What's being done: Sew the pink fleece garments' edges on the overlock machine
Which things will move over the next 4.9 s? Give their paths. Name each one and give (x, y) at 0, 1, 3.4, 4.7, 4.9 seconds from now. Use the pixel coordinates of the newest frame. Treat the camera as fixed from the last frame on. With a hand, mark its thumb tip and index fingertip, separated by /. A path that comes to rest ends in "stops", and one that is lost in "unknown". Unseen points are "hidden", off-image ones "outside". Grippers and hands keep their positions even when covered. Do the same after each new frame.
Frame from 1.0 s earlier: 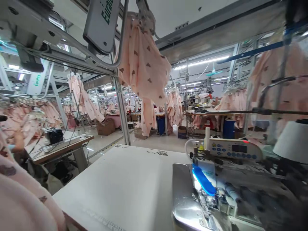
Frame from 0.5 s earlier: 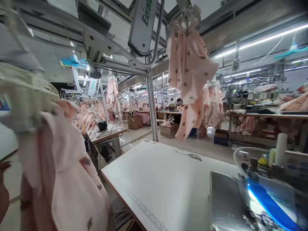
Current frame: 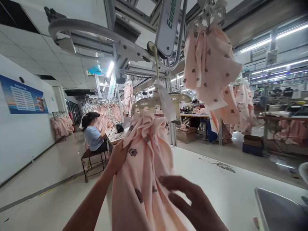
pink fleece garment pieces on a clip hanger: (143, 173) (131, 182) (147, 220) (172, 173) (184, 179)
right hand: (163, 183)/(158, 168) (145, 159)/(145, 158) outside outside outside

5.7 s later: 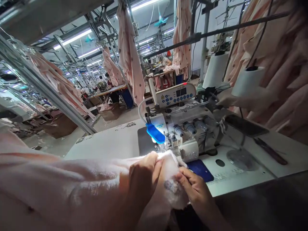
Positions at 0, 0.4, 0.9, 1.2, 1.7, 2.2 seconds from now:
pink fleece garment pieces on a clip hanger: (72, 189) (89, 185) (98, 178) (101, 181) (99, 190) (96, 190)
left hand: (157, 160)/(155, 167) (157, 160)/(155, 166) (159, 153)/(157, 151) (173, 195)/(176, 185) (178, 212)/(181, 202) (179, 207)/(181, 199)
right hand: (174, 173)/(176, 183) (174, 175)/(170, 173) (174, 168)/(170, 153) (179, 183)/(177, 169) (182, 207)/(190, 221) (190, 209)/(182, 204)

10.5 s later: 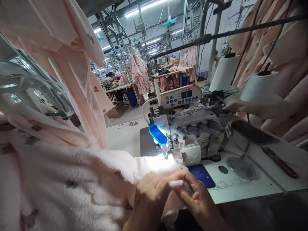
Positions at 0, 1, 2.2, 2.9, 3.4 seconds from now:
pink fleece garment pieces on a clip hanger: (72, 183) (92, 177) (89, 185) (92, 177) (101, 173)
left hand: (175, 190)/(175, 189) (160, 155)/(159, 156) (178, 217)/(182, 208) (165, 194)/(171, 180) (155, 169)/(164, 155)
right hand: (175, 184)/(172, 184) (173, 166)/(173, 159) (188, 220)/outside (188, 198)/(181, 196) (178, 165)/(173, 164)

